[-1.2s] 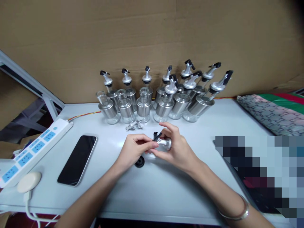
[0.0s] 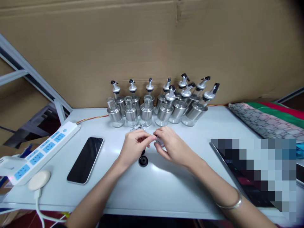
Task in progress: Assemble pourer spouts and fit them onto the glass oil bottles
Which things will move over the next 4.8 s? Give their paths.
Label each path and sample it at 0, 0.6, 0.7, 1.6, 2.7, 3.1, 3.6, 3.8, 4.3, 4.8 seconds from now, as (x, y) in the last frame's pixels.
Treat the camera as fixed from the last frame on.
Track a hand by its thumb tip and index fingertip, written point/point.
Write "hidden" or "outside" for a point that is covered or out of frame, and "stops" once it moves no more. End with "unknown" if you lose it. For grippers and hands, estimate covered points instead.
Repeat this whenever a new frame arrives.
silver pourer spout with black lever and stopper: (157, 141) (149, 92) (149, 93) (150, 97) stops
silver spout body: (139, 127) hidden hidden (138, 128) (156, 141) (153, 140) (156, 141) stops
small black spout tip: hidden (171, 157) (171, 157) (171, 157) (171, 157) (169, 154) (163, 138) (162, 135) (160, 136) (159, 136)
left hand: (156, 137)/(155, 144) (149, 106)/(144, 90) (148, 107)/(146, 92) (135, 130)/(142, 124) (156, 151)/(159, 143) (155, 149)/(156, 141) (157, 152)/(159, 142) (159, 154)/(161, 144) (158, 155)/(161, 144) (156, 154)/(158, 139)
right hand: (156, 142)/(153, 139) (147, 89)/(147, 87) (146, 91)/(146, 89) (150, 124)/(144, 122) (173, 161)/(168, 155) (172, 156)/(167, 158) (163, 138)/(162, 138) (164, 138)/(163, 135) (164, 139)/(162, 137) (163, 140)/(160, 137)

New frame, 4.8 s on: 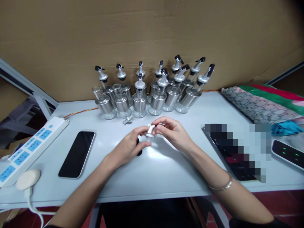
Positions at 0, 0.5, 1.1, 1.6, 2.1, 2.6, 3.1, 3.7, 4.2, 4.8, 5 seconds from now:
silver spout body: (151, 131) (150, 130) (150, 127) (149, 128) (147, 133) (149, 134) (149, 134) (137, 130) (133, 130) (139, 136) (139, 137)
round black stopper: (137, 141) (136, 140) (143, 131) (143, 133) (143, 137) (145, 136) (145, 136) (133, 134) (131, 134) (133, 137) (133, 138)
black flip lever: (152, 127) (152, 127) (152, 127) (152, 127) (152, 127) (152, 127) (152, 127) (152, 127) (152, 127) (149, 137) (149, 137)
small black spout tip: (151, 125) hidden hidden hidden hidden hidden hidden (143, 123) (140, 124) hidden hidden
left hand: (148, 143)/(150, 128) (138, 140)/(137, 140) (140, 136)/(142, 132) (142, 138)/(143, 130) (142, 144)/(148, 128) (144, 142)/(149, 131) (144, 141)/(145, 131) (137, 128)/(135, 128) (136, 123)/(140, 126) (148, 137)/(145, 127) (148, 137)/(145, 127)
right hand: (155, 128)/(152, 126) (153, 126)/(149, 124) (154, 125)/(154, 122) (153, 128)/(153, 125) (152, 133)/(152, 129) (152, 133)/(152, 130) (151, 133)/(150, 130) (156, 124)/(153, 123) (153, 122)/(152, 123) (147, 132)/(148, 133) (146, 132)/(146, 133)

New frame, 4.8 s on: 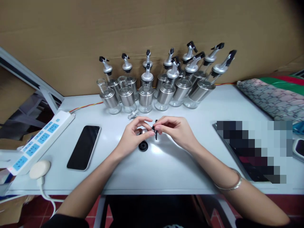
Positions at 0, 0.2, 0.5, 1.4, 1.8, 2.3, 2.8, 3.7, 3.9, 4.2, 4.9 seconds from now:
silver spout body: (145, 131) (145, 132) (149, 135) (150, 133) (147, 132) (149, 129) (120, 70) (121, 74) (121, 77) stops
round black stopper: (139, 132) (139, 133) (141, 135) (148, 139) (146, 139) (148, 135) (120, 79) (122, 81) (122, 83) stops
black flip lever: (156, 132) (155, 132) (153, 129) (150, 124) (146, 123) (147, 122) (113, 52) (116, 62) (115, 66) (117, 69) (118, 67)
left hand: (155, 132)/(152, 122) (155, 132)/(152, 122) (154, 130)/(152, 122) (152, 129)/(148, 118) (150, 126)/(146, 121) (149, 123)/(145, 123) (124, 92)/(108, 77) (126, 85)/(118, 70) (126, 86)/(119, 74) (125, 86)/(120, 76) (133, 121)/(131, 111)
right hand: (154, 127)/(155, 128) (153, 127)/(154, 129) (153, 127)/(151, 125) (154, 127)/(152, 124) (153, 130)/(152, 127) (146, 129)/(151, 124) (121, 65)/(114, 59) (119, 67)/(115, 62) (120, 70)/(116, 66) (121, 72)/(117, 68) (152, 113)/(149, 116)

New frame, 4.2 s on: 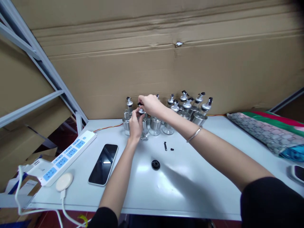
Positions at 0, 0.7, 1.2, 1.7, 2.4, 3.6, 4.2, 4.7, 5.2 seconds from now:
silver spout body: (144, 137) (144, 137) (147, 140) (157, 146) (158, 144) (163, 145) (161, 145) (161, 145) (164, 140)
small black spout tip: (172, 149) (172, 149) hidden hidden (173, 148) (166, 141) (165, 140) (165, 140) hidden
left hand: (143, 114)/(141, 108) (146, 141)/(145, 132) (146, 141)/(146, 139) (155, 149)/(157, 141) (157, 153)/(161, 146) (159, 154)/(166, 146) (159, 155)/(165, 146) (159, 155)/(166, 146) (160, 166)/(158, 161)
right hand: (142, 105)/(139, 103) (163, 135)/(161, 137) (162, 141)/(160, 144) (160, 149)/(160, 146) (174, 149)/(172, 148) (166, 143)/(167, 143) (166, 143)/(163, 141) (165, 141)/(164, 141) (167, 137)/(168, 137)

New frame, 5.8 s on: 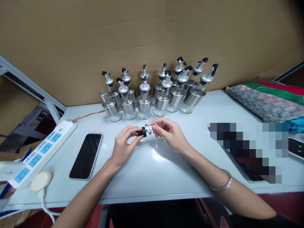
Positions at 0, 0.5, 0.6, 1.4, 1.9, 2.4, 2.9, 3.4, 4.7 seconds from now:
silver spout body: (149, 129) (147, 133) (147, 134) (150, 130) (144, 133) (141, 130) (141, 134) (143, 137) (141, 137)
round black stopper: (142, 132) (141, 133) (142, 134) (145, 132) (141, 134) (140, 133) (138, 137) (141, 145) (139, 143)
black flip lever: (156, 131) (156, 131) (156, 131) (156, 131) (156, 131) (154, 132) (150, 124) (145, 130) (142, 131)
left hand: (142, 136)/(143, 131) (143, 138)/(142, 133) (144, 138)/(143, 135) (138, 132)/(145, 128) (139, 129)/(146, 130) (139, 131)/(140, 129) (144, 133)/(139, 129) stops
right hand: (152, 126)/(151, 128) (149, 131)/(149, 132) (148, 132)/(150, 134) (153, 130)/(152, 129) (156, 124)/(159, 128) (158, 133)/(158, 135) (152, 127)/(153, 126) (149, 132)/(144, 131) (144, 137)/(146, 134)

